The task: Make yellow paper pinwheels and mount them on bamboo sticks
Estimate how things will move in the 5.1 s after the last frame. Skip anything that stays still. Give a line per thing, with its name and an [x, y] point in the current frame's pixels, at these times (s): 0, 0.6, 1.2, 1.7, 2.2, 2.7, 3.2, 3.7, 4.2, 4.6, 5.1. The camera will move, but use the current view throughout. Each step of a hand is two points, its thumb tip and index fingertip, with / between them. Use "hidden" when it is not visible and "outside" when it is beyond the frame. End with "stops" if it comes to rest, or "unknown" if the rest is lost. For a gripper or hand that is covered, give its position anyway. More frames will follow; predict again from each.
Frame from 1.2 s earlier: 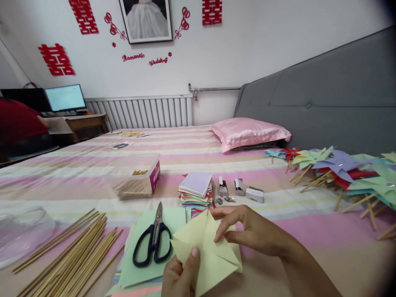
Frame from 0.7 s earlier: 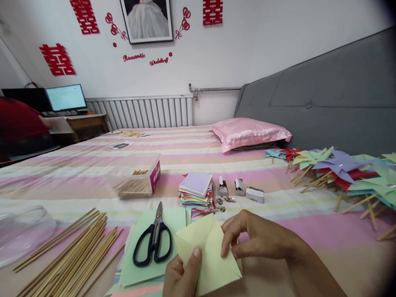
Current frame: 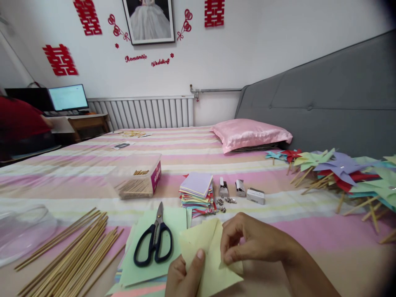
yellow pinwheel paper: [207, 256] [205, 255] [205, 255] [202, 253] [201, 252] [201, 252] [198, 252] [188, 250] stops
left hand: [207, 251]/[210, 246] [206, 251]/[211, 247] [206, 251]/[210, 243] [205, 252]/[205, 244] [206, 251]/[203, 239] [206, 253]/[200, 242] [202, 250]/[197, 236] [189, 243]/[191, 230] [189, 242]/[188, 229] [186, 240]/[183, 228] [189, 242]/[187, 232]
right hand: [226, 267]/[221, 263] [214, 251]/[213, 253] [217, 249]/[215, 254] [215, 252]/[208, 237] [212, 251]/[195, 207] [212, 247]/[196, 211] [212, 229]/[202, 209] [231, 283]/[197, 282] [211, 274]/[195, 277] [201, 261]/[196, 262] [202, 249]/[197, 252]

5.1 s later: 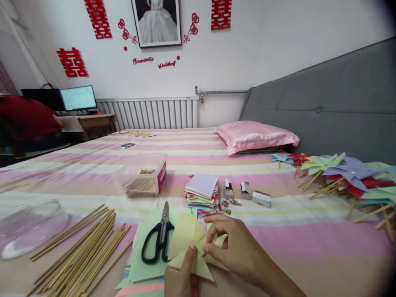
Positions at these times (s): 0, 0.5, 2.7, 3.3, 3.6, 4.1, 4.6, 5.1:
yellow pinwheel paper: [194, 247] [195, 246] [216, 263] [209, 254] [209, 255] [209, 254] [211, 255] [206, 253]
right hand: [210, 248]/[205, 250] [211, 244]/[208, 248] [230, 272]/[214, 243] [216, 246]/[215, 243] [218, 245]/[217, 249] [217, 248]/[213, 235] [215, 254]/[202, 215] [210, 246]/[203, 214]

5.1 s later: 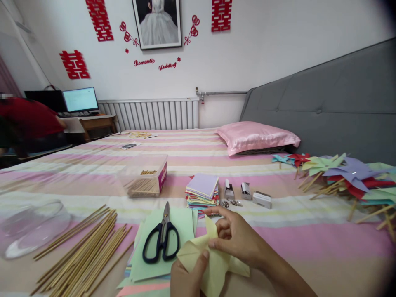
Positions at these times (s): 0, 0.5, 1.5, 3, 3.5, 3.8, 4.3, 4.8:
yellow pinwheel paper: [207, 253] [209, 253] [194, 250] [195, 248] [197, 247] [197, 248] [200, 249] [211, 256]
left hand: [210, 251]/[205, 243] [207, 247]/[205, 245] [195, 241]/[188, 228] [197, 241]/[194, 228] [198, 242]/[195, 232] [197, 242]/[195, 233] [198, 243]/[196, 236] [207, 252]/[210, 250]
right hand: [211, 246]/[204, 214] [214, 217]/[214, 204] [221, 274]/[199, 275] [204, 244]/[205, 248] [207, 247]/[205, 250] [206, 246]/[206, 251] [205, 245]/[206, 217] [218, 252]/[210, 224]

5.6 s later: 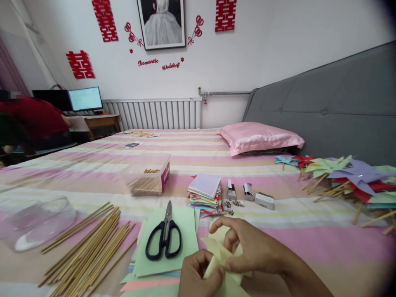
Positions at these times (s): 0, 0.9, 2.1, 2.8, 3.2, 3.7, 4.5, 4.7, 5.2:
yellow pinwheel paper: [220, 262] [192, 246] [192, 242] [194, 241] [196, 238] [198, 239] [201, 247] [203, 247] [207, 247]
left hand: [229, 265]/[221, 274] [193, 242]/[189, 239] [195, 242]/[191, 244] [197, 242]/[193, 244] [198, 244]/[198, 246] [195, 243]/[196, 244] [198, 244]/[197, 247] [198, 244]/[198, 249] [202, 246]/[203, 249]
right hand: [231, 271]/[212, 236] [224, 281]/[195, 275] [203, 250]/[197, 252] [205, 245]/[204, 255] [207, 243]/[206, 254] [204, 247]/[203, 255] [235, 216]/[228, 209] [234, 216]/[229, 215] [234, 216]/[230, 215]

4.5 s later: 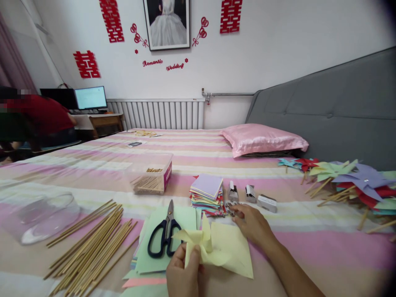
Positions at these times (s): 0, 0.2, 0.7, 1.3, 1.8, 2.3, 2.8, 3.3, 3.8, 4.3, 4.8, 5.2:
left hand: [200, 243]/[199, 246] [200, 243]/[200, 248] [204, 245]/[205, 249] stops
right hand: [237, 217]/[230, 210] [236, 217]/[231, 215] [236, 217]/[231, 216] [238, 215]/[233, 217] [237, 207]/[231, 204] [229, 217]/[220, 217] [237, 214]/[230, 215] [242, 214]/[233, 213] [243, 219]/[235, 217] [243, 216]/[236, 218] stops

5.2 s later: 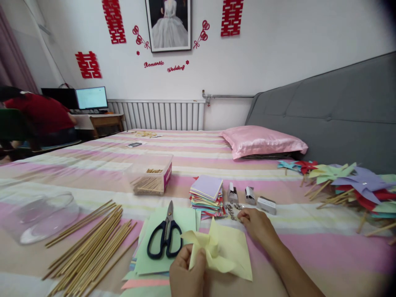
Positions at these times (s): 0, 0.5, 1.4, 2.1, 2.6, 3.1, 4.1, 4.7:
yellow pinwheel paper: [208, 247] [208, 247] [207, 246] [202, 243] stops
small metal thumbtack: [238, 217] [239, 217] [225, 237] [205, 249] stops
right hand: [244, 219]/[238, 220] [244, 216]/[238, 220] [228, 237]/[224, 239] [212, 249]/[206, 253] [213, 249]/[208, 253] [210, 248]/[208, 254] [211, 247]/[208, 251] [210, 249]/[204, 236]

